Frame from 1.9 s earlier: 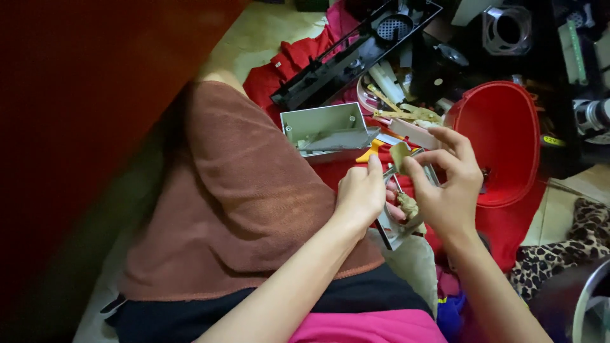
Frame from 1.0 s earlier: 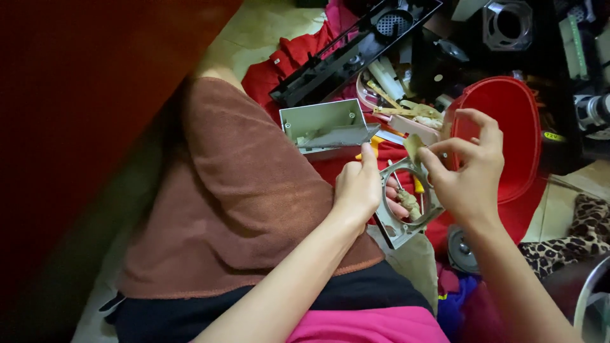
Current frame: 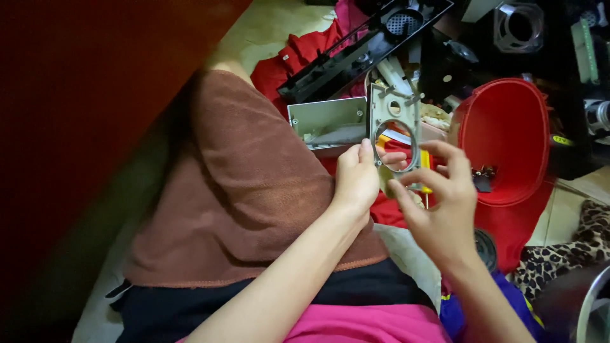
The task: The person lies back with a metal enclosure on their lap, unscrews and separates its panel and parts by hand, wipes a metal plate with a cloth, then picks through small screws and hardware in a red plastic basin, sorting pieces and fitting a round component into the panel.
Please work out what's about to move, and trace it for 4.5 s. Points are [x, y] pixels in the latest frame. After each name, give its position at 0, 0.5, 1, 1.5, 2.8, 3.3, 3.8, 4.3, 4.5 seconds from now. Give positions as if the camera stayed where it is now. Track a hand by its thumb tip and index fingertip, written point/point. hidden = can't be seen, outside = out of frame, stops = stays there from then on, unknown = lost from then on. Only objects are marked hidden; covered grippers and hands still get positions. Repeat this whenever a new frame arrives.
grey panel with round cutout: [395, 135] [395, 130] [411, 153] [419, 159] [404, 158] [404, 162] [433, 168] [414, 178] [413, 177]
small olive sandpaper piece: [387, 179] [407, 184] [441, 160] [445, 155] [418, 136] [426, 131] [471, 161] [455, 168] [454, 167]
grey open enclosure box: [328, 125] [328, 125] [328, 125] [328, 125] [328, 125] [328, 125] [328, 125] [351, 116] [328, 101]
long black plastic casing: [362, 50] [362, 50] [362, 50] [362, 50] [362, 50] [362, 50] [362, 50] [394, 39] [384, 36]
left hand: [364, 141]/[383, 154] [359, 138]/[378, 151] [363, 136]/[385, 159] [377, 133]/[392, 165] [362, 138]/[378, 162] [361, 136]/[380, 163] [344, 85]/[338, 96] [335, 83]/[334, 88] [319, 65]/[314, 66]
right hand: [394, 189]/[400, 184] [416, 192]/[424, 187] [449, 165]/[457, 165] [453, 161]/[462, 160] [416, 141]/[423, 141] [426, 142]/[433, 138] [470, 167]/[470, 168] [448, 174]/[447, 179] [453, 176]/[453, 177]

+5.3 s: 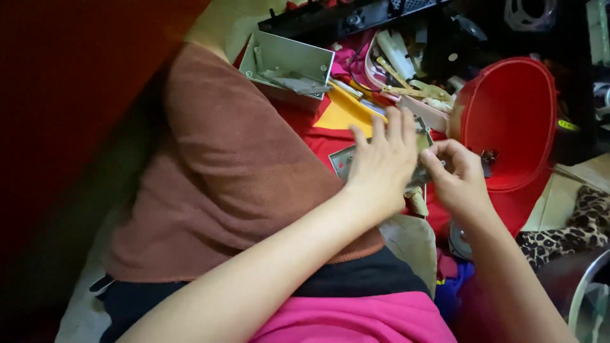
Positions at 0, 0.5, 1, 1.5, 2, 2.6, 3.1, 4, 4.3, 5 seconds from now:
grey panel with round cutout: [381, 159] [413, 152] [381, 142] [374, 152] [359, 157] [362, 158] [422, 126] [417, 98] [400, 75] [358, 153]
small olive sandpaper piece: [422, 144] [463, 124] [422, 106] [433, 88] stops
brown towel: [229, 176] [229, 176] [229, 176] [229, 176] [229, 176] [236, 179] [247, 148] [225, 151] [221, 164] [235, 159]
left hand: [389, 171]/[400, 107] [447, 156]/[410, 151] [400, 159]/[350, 125] [369, 159]/[369, 115] [275, 173]/[273, 131] [362, 206]/[350, 194] [413, 89]/[423, 76] [317, 114]/[319, 97] [363, 180]/[382, 174] [379, 209]/[366, 194]
right hand: [427, 155]/[426, 159] [472, 127]/[471, 132] [429, 111]/[432, 113] [470, 138]/[442, 170] [286, 185]/[277, 131] [391, 169]/[400, 179] [463, 133]/[458, 163] [428, 138]/[423, 168] [415, 118]/[405, 146] [389, 164]/[397, 176]

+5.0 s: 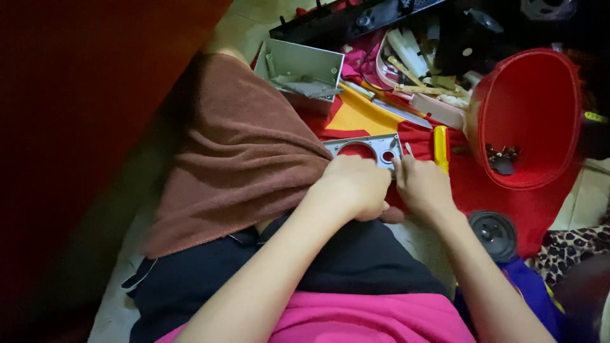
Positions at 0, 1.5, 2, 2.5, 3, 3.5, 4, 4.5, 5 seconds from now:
grey panel with round cutout: [364, 152] [364, 179] [364, 179] [364, 179] [364, 179] [364, 179] [376, 163] [383, 166] [361, 149]
round speaker driver: [491, 235] [390, 136] [365, 135] [351, 122] [305, 131] [329, 151] [406, 155] [417, 163] [354, 157]
left hand: [386, 207]/[373, 193] [385, 189]/[369, 155] [400, 167]/[375, 141] [384, 168]/[388, 134] [344, 151]/[344, 120] [372, 182]/[372, 172] [366, 133]/[370, 130] [364, 149]/[366, 158] [328, 183]/[333, 152]
right hand: [396, 162]/[406, 174] [421, 121]/[403, 127] [405, 116]/[379, 112] [377, 116]/[405, 103] [337, 147]/[360, 121] [365, 181]/[361, 159] [429, 160]/[424, 151] [424, 170]/[438, 152] [366, 165]/[382, 142]

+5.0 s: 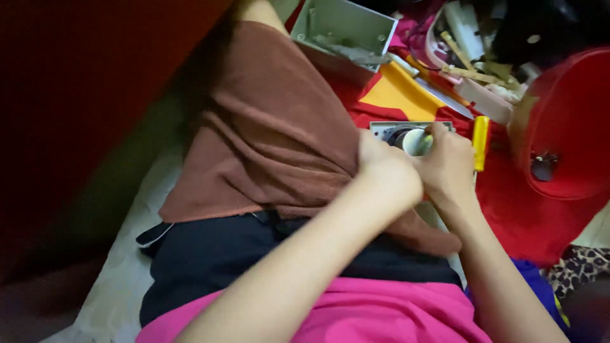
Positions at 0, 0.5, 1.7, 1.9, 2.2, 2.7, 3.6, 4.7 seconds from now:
grey panel with round cutout: [405, 135] [398, 139] [417, 141] [417, 142] [417, 142] [418, 143] [419, 143] [409, 143]
round speaker driver: [412, 143] [399, 142] hidden hidden hidden hidden hidden [400, 142]
left hand: [361, 166]/[371, 133] [404, 210]/[404, 185] [408, 140]/[409, 133] [406, 142]/[411, 131] [407, 138]/[410, 130] [406, 135]/[408, 131] [404, 139]/[410, 133] [376, 167]/[371, 144]
right hand: [403, 153]/[426, 131] [402, 154]/[415, 129] [439, 162]/[442, 155] [438, 161]/[442, 156] [439, 161]/[442, 156] [438, 161]/[442, 156] [439, 162]/[443, 157] [434, 165]/[441, 159]

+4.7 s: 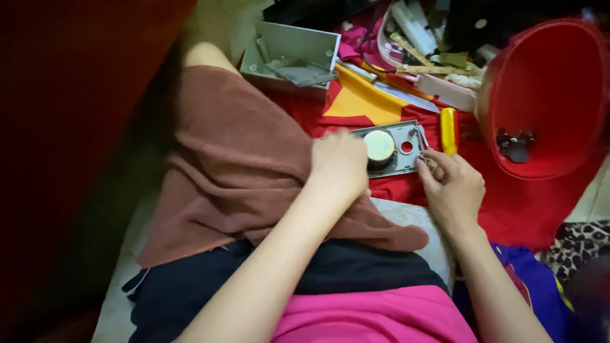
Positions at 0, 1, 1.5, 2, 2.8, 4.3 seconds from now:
grey panel with round cutout: [386, 151] [366, 147] [369, 143] [370, 142] [390, 153] [390, 153]
round speaker driver: [377, 150] [366, 147] [368, 146] [366, 146] [375, 151] [389, 156]
left hand: [358, 179]/[350, 156] [350, 174]/[342, 177] [369, 204]/[353, 167] [364, 213]/[361, 180] [360, 173]/[356, 161] [379, 151]/[385, 137]
right hand: [419, 164]/[425, 157] [361, 164]/[379, 133] [367, 161]/[374, 130] [362, 160]/[374, 131] [491, 141]/[457, 158] [418, 160]/[419, 155]

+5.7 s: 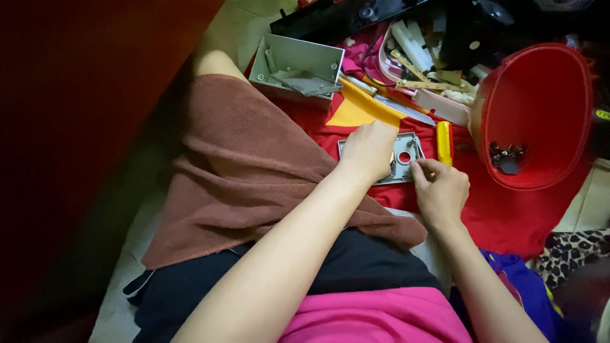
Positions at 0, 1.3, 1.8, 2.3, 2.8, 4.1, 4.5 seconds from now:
round speaker driver: [390, 160] [371, 162] [314, 246] stops
red plastic basin: [532, 116] [526, 114] [369, 39] [199, 180] [178, 192] [155, 224] [162, 223]
small flat dark piece: [508, 166] [508, 166] [508, 166] [508, 166] [508, 166] [294, 125] [306, 123]
left hand: [381, 163]/[385, 139] [355, 174]/[353, 168] [169, 165]/[166, 148] [200, 307]/[66, 207] [189, 288]/[20, 223] [203, 265]/[80, 208] [207, 265]/[82, 206]
right hand: [415, 165]/[416, 161] [505, 173]/[498, 176] [473, 89]/[465, 91] [327, 131]/[331, 159] [301, 129]/[310, 153] [248, 173]/[240, 167] [265, 161]/[261, 162]

